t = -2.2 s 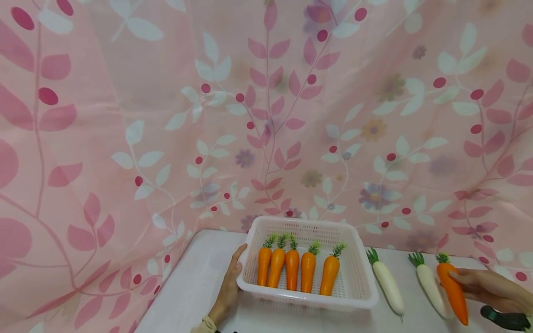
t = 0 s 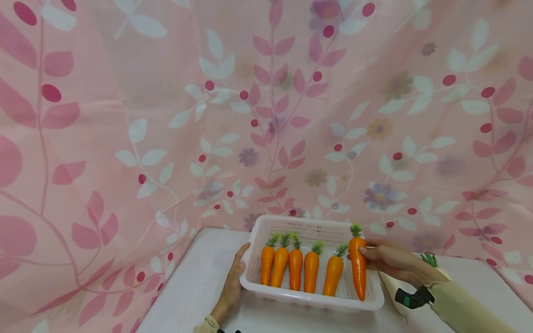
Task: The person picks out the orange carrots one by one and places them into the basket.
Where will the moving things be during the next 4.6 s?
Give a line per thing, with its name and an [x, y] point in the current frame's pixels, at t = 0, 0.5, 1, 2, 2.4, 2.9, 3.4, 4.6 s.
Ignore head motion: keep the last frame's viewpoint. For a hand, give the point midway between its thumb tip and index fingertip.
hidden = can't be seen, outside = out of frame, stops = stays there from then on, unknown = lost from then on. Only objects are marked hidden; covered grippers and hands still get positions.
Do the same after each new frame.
darker orange toy carrot with green top: [358, 265] [349, 266] [344, 268] [340, 271] stops
right hand: [354, 249] [347, 249] [340, 254] [335, 261] [334, 263] [333, 263] [331, 259] [332, 252]

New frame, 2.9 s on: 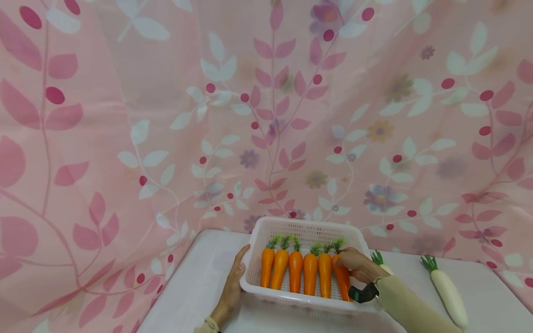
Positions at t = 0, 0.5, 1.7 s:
right hand: [333, 265] [331, 260] [332, 254]

